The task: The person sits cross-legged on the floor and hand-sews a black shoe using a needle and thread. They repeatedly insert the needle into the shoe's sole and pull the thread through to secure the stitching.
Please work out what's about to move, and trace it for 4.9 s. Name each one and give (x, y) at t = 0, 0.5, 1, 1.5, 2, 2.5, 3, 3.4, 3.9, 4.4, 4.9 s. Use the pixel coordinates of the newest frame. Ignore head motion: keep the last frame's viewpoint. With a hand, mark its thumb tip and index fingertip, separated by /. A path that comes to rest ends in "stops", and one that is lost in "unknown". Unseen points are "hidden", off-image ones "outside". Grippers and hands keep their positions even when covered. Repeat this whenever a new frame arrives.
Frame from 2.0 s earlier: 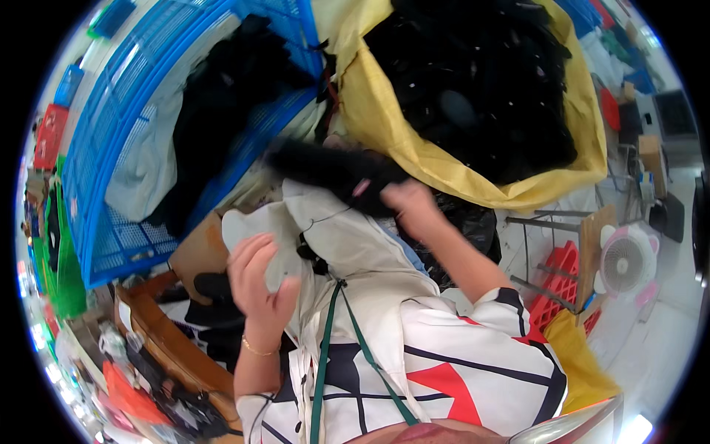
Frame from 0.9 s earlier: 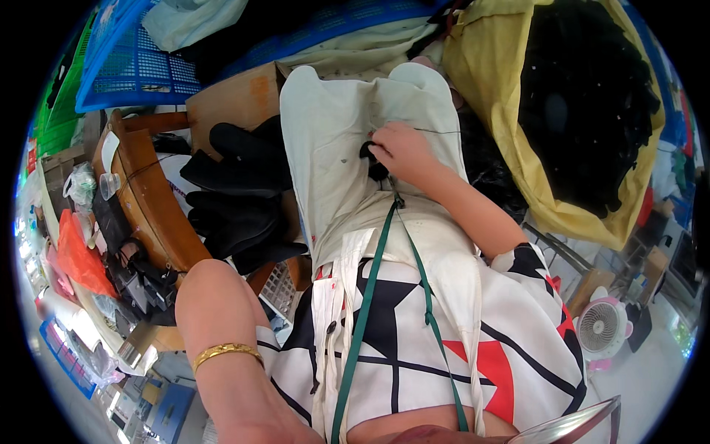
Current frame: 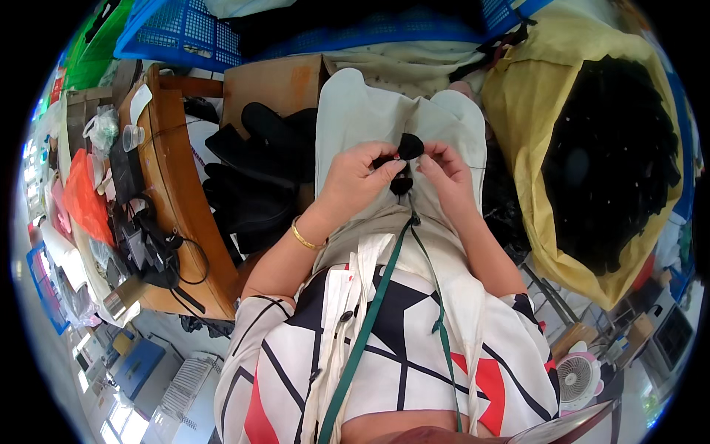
small black bow with pink center: (399, 152) (399, 165) (403, 168) (408, 166) (409, 169) (398, 173) (402, 181) (390, 182) (387, 180) (388, 187) (396, 198)
sewing needle with black thread: hidden hidden hidden hidden hidden (402, 175) (406, 176) hidden hidden hidden (401, 192)
left hand: (401, 169)/(400, 155) (394, 172)/(391, 159) (391, 171)/(386, 157) (389, 163)/(390, 151) (393, 174)/(392, 167) (382, 168)/(385, 160) (393, 181)/(397, 175) (385, 176)/(386, 171) (381, 182)/(381, 173) (384, 194)/(389, 183) (389, 206)/(389, 197)
right hand: (424, 159)/(422, 148) (416, 175)/(420, 163) (418, 174)/(421, 164) (422, 162)/(414, 156) (415, 174)/(411, 168) (412, 186)/(409, 178) (414, 180)/(412, 173) (408, 196)/(402, 193) (413, 184)/(411, 174) (429, 179)/(426, 161) (410, 199)/(407, 194)

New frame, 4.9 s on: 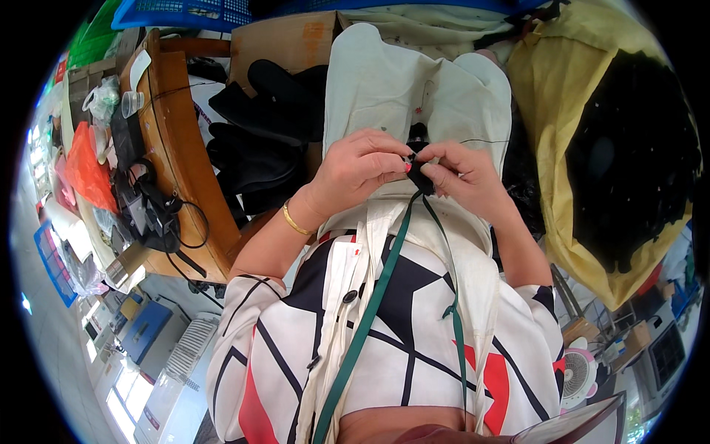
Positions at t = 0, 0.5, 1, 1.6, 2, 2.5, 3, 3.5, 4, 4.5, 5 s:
small black bow with pink center: (409, 168) (412, 142) (409, 142) (407, 148) (406, 145) (405, 140) (404, 151) (407, 155) (401, 143) (407, 161) (404, 166)
sewing needle with black thread: (415, 161) (422, 149) (420, 146) (417, 150) hidden hidden hidden (412, 154) (411, 158) (411, 163) (410, 168)
left hand: (401, 175)/(401, 166) (392, 146)/(386, 147) (394, 141)/(398, 141) (392, 155)/(407, 131) (392, 153)/(398, 140) (381, 144)/(395, 133) (396, 145)/(400, 148) (400, 144)/(402, 159) (395, 150)/(397, 149) (393, 165)/(398, 154) (386, 164)/(397, 153)
right hand: (425, 169)/(422, 163) (423, 158)/(431, 154) (422, 154)/(425, 151) (419, 160)/(420, 158) (430, 144)/(424, 141) (435, 140)/(425, 147) (429, 144)/(424, 139) (418, 156)/(420, 148) (441, 148)/(440, 136) (434, 157)/(430, 154) (417, 179)/(414, 171)

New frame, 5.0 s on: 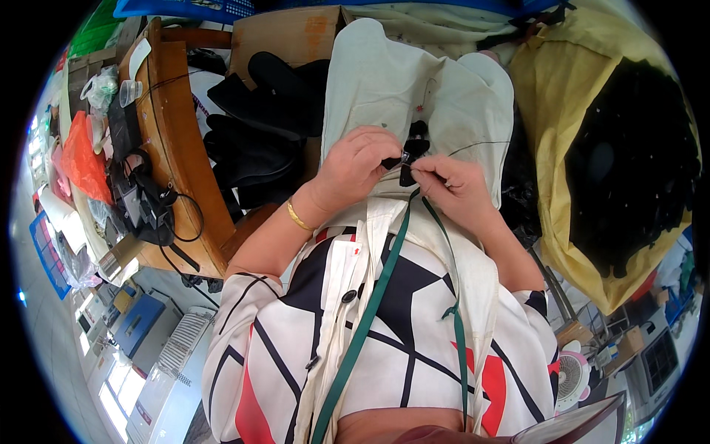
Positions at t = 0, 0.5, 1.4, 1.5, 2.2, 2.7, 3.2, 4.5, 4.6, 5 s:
black slip-on shoe: (255, 107) (255, 107) (255, 107) (255, 107) (255, 107) (255, 107) (255, 107) (246, 101) (245, 105) (334, 107)
small black bow with pink center: (405, 163) (408, 170) (406, 170) (405, 170) (402, 175) (406, 178) (395, 162) (410, 142) (406, 143) (424, 128)
left hand: (387, 161)/(399, 150) (391, 169)/(400, 163) (396, 175)/(398, 163) (398, 176)/(401, 162) (398, 184)/(402, 170) (403, 186)/(405, 174) (398, 171)/(400, 162) (301, 135)/(283, 109) (299, 135)/(279, 112) (369, 134)/(341, 93)
right hand: (418, 177)/(415, 169) (432, 173)/(420, 153) (431, 180)/(425, 176) (429, 179)/(422, 176) (420, 184)/(414, 179) (413, 175)/(410, 162) (407, 160)/(411, 162) (414, 148)/(416, 136) (414, 149)/(415, 138) (427, 135)/(430, 128)

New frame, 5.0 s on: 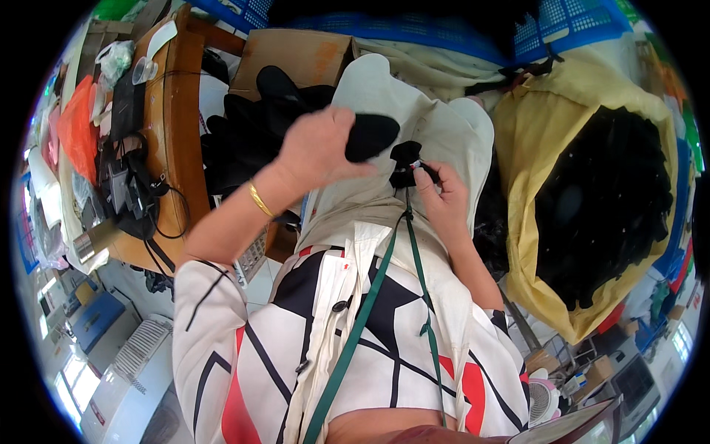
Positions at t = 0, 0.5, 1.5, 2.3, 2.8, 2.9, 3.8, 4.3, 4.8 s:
black slip-on shoe: (338, 135) (352, 145) (359, 142) (364, 148) (363, 150) (363, 150) (419, 148) (412, 148) (410, 142)
small black bow with pink center: (416, 166) (410, 152) (375, 160) (379, 167) (376, 166) (379, 167) (409, 162) (389, 176) (403, 179)
sewing needle with black thread: hidden hidden (384, 148) (389, 157) (381, 142) (384, 143) (469, 186) (528, 193) (412, 179)
left hand: (365, 166)/(347, 123) (370, 166)/(361, 149) (376, 142)/(372, 140) (379, 151)/(381, 146) (382, 158)/(388, 155) (387, 160)/(392, 157) (428, 169)/(419, 162) (404, 183)/(395, 176) (396, 169)/(405, 171)
right hand: (418, 174)/(421, 167) (413, 155)/(412, 152) (394, 158)/(392, 155) (396, 165)/(393, 163) (391, 158)/(393, 152) (399, 155)/(402, 148) (500, 179)/(495, 187) (543, 195)/(543, 193) (421, 192)/(416, 185)

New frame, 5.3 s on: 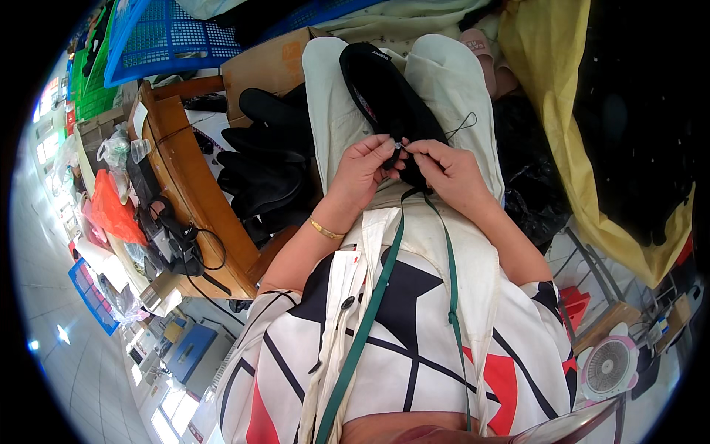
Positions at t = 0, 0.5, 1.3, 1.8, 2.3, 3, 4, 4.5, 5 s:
small black bow with pink center: (398, 150) (413, 160) (421, 156) (416, 151) (396, 145) (406, 172) (396, 176) stops
sewing needle with black thread: (404, 147) (418, 155) (428, 151) (425, 158) (407, 152) (428, 148) (401, 162) (400, 164) (381, 159)
left hand: (387, 143)/(399, 141) (405, 152)/(404, 147) (414, 156)/(409, 151) (416, 157)/(413, 154) (392, 153)/(390, 145) (398, 177)/(399, 170) (386, 182)/(389, 176) stops
right hand: (420, 159)/(411, 149) (425, 160)/(422, 158) (434, 157)/(430, 156) (425, 160)/(413, 145) (407, 149)/(403, 141) (431, 132)/(428, 141) (416, 168)/(410, 162) (420, 169)/(411, 161) (396, 160)/(396, 151)

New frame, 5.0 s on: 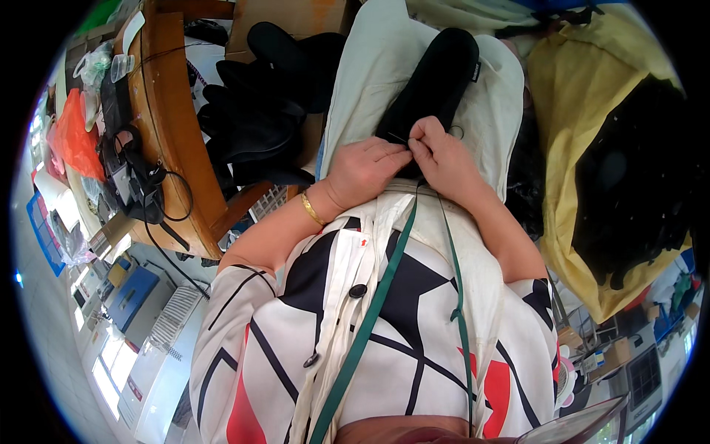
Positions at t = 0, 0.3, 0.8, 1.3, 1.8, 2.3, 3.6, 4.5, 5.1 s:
black slip-on shoe: (429, 100) (428, 97) (429, 101) (431, 100) (428, 100) (429, 99) (428, 101) (425, 99) (386, 102)
small black bow with pink center: (408, 159) (409, 156) (410, 155) (406, 148) (408, 151) (405, 150) (409, 153) (417, 144) (356, 74)
sewing needle with black thread: (399, 138) (396, 136) (513, 101) (413, 147) (412, 152) (411, 148) (554, 116) (605, 99) (590, 112)
left hand: (399, 161)/(407, 155) (397, 162)/(406, 156) (399, 157)/(404, 152) (399, 152)/(399, 142) (396, 153)/(395, 144) (400, 157)/(397, 146) (398, 160)/(405, 149) (392, 162)/(370, 139) (358, 37)/(380, 29)
right hand: (415, 143)/(418, 134) (417, 132)/(416, 127) (544, 85)/(530, 89) (426, 157)/(423, 151) (427, 165)/(421, 154) (413, 154)/(420, 153) (608, 86)/(576, 71) (633, 119)/(636, 96) (617, 123)/(605, 100)

